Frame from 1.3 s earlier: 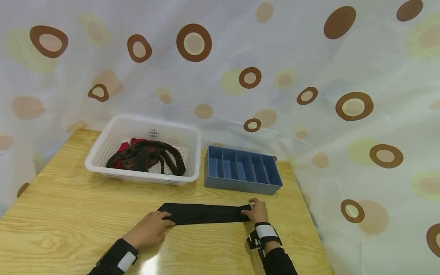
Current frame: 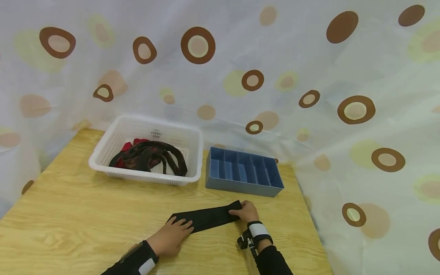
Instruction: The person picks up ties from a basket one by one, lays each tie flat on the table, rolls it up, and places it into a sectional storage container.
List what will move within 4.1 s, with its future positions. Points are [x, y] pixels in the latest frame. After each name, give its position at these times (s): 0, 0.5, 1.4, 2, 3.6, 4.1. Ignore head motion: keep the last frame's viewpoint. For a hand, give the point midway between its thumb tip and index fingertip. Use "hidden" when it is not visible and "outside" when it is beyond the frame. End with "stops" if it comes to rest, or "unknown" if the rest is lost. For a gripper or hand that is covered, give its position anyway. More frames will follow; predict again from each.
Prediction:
black tie: [208, 218] [200, 218] [195, 220] [193, 220] hidden [230, 173]
left hand: [195, 232] [192, 234] [195, 240] [192, 240] [190, 214] [189, 217]
right hand: [240, 207] [224, 205] [211, 208] [205, 213] unknown

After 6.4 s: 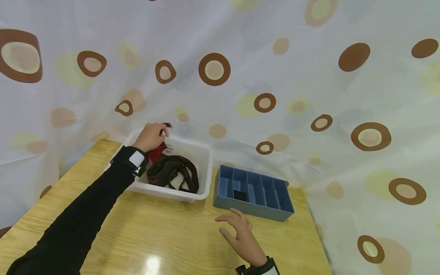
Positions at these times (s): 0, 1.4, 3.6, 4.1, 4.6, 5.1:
red tie: [157, 151] [224, 200] [214, 230] [217, 230] [223, 231] [222, 231]
left hand: [177, 135] [212, 187] [192, 247] [179, 215] [192, 233] [190, 233]
right hand: [222, 220] [255, 197] [278, 229] [278, 230] [278, 223] [273, 220]

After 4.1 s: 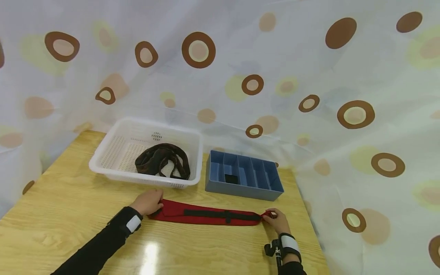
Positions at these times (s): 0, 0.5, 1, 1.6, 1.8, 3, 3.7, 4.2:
red tie: [210, 215] [215, 216] [215, 216] [209, 216] [208, 216] [203, 221] [201, 227] [201, 227]
left hand: [171, 203] [185, 220] [183, 220] [182, 224] [181, 224] [183, 233] [190, 244] [191, 246]
right hand: [269, 211] [269, 205] [264, 202] [255, 207] [251, 206] [236, 206] [221, 210] [221, 211]

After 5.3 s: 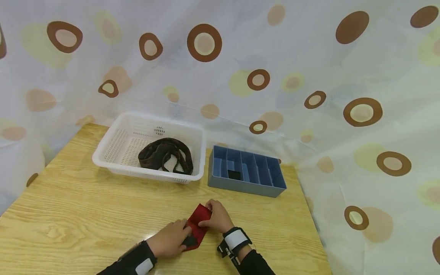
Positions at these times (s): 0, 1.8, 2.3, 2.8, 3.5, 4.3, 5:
red tie: [197, 225] [200, 220] [261, 164] [246, 164] stops
brown patterned tie: [165, 154] [165, 154] [165, 154] [165, 154] [165, 154] [171, 156] [200, 179]
left hand: [196, 233] [207, 210] [203, 208] [201, 208] [200, 206] [167, 157] [202, 180]
right hand: [208, 214] [206, 214] [265, 160] [252, 160] [250, 161] [233, 185] [220, 158]

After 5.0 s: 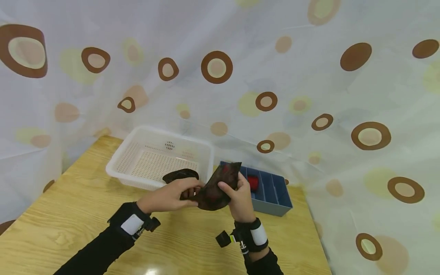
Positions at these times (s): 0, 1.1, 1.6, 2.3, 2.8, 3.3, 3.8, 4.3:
brown patterned tie: [208, 192] [205, 228] [209, 234] [197, 229] [193, 227] stops
left hand: [209, 194] [168, 207] [134, 219] [116, 207] [118, 211] [152, 218] [162, 232] [161, 231]
right hand: [227, 172] [301, 230] [301, 241] [301, 236] [292, 233] [289, 234] stops

